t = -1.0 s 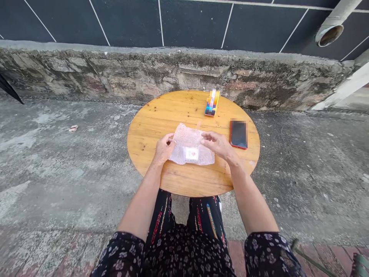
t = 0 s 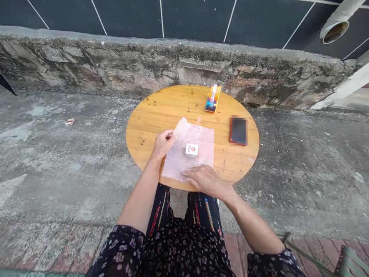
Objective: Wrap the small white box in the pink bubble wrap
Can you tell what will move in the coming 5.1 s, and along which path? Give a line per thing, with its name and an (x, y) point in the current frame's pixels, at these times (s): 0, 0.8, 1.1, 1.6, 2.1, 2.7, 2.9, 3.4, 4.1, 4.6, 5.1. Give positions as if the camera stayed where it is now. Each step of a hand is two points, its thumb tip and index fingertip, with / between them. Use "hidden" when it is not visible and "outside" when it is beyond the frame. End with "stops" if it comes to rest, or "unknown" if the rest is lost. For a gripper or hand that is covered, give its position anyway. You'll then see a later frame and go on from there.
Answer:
small white box with red logo: (192, 151) (191, 150) (204, 149) (235, 150) stops
left hand: (176, 137)/(177, 134) (175, 138)/(177, 134) (175, 138)/(177, 135) (175, 138)/(177, 136) (175, 138)/(177, 135) (175, 137)/(176, 133) (175, 137)/(176, 133) (180, 140)/(182, 138) (180, 141)/(181, 138) (179, 141)/(181, 138) (181, 145)/(181, 138)
right hand: (190, 176)/(186, 178) (192, 157)/(189, 143) (204, 155)/(204, 141) (235, 154)/(238, 143) (205, 161)/(202, 154) (199, 160)/(199, 148) (198, 160)/(198, 149) (198, 159)/(198, 149) (199, 159)/(198, 150) (201, 158)/(199, 150) (199, 160)/(198, 150)

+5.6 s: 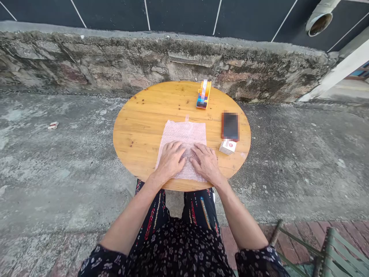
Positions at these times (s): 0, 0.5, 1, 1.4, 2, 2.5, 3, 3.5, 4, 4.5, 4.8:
left hand: (185, 157)/(187, 149) (168, 162)/(170, 155) (182, 161)/(183, 153) (181, 161)/(177, 140) (181, 162)/(184, 152) (181, 162)/(184, 153) (185, 159)/(187, 152) (184, 178)/(184, 165) (180, 171)/(185, 162) (202, 188)/(202, 171) (197, 185)/(201, 178)
right hand: (191, 159)/(191, 149) (192, 159)/(191, 149) (191, 158)/(190, 148) (184, 158)/(178, 150) (191, 152)/(187, 151) (188, 124)/(188, 123) (184, 134)/(181, 132) stops

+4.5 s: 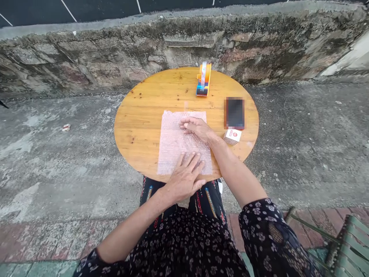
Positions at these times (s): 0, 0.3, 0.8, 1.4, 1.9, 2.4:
left hand: (204, 181)/(204, 164) (198, 178)/(202, 171) (186, 166)/(187, 152) (187, 165)/(187, 152) (173, 165)/(174, 155) (171, 161)/(171, 157)
right hand: (184, 125)/(181, 123) (184, 125)/(181, 123) (191, 116)/(192, 112) (188, 127)/(187, 124) (187, 142)/(185, 138) (189, 149)/(187, 145)

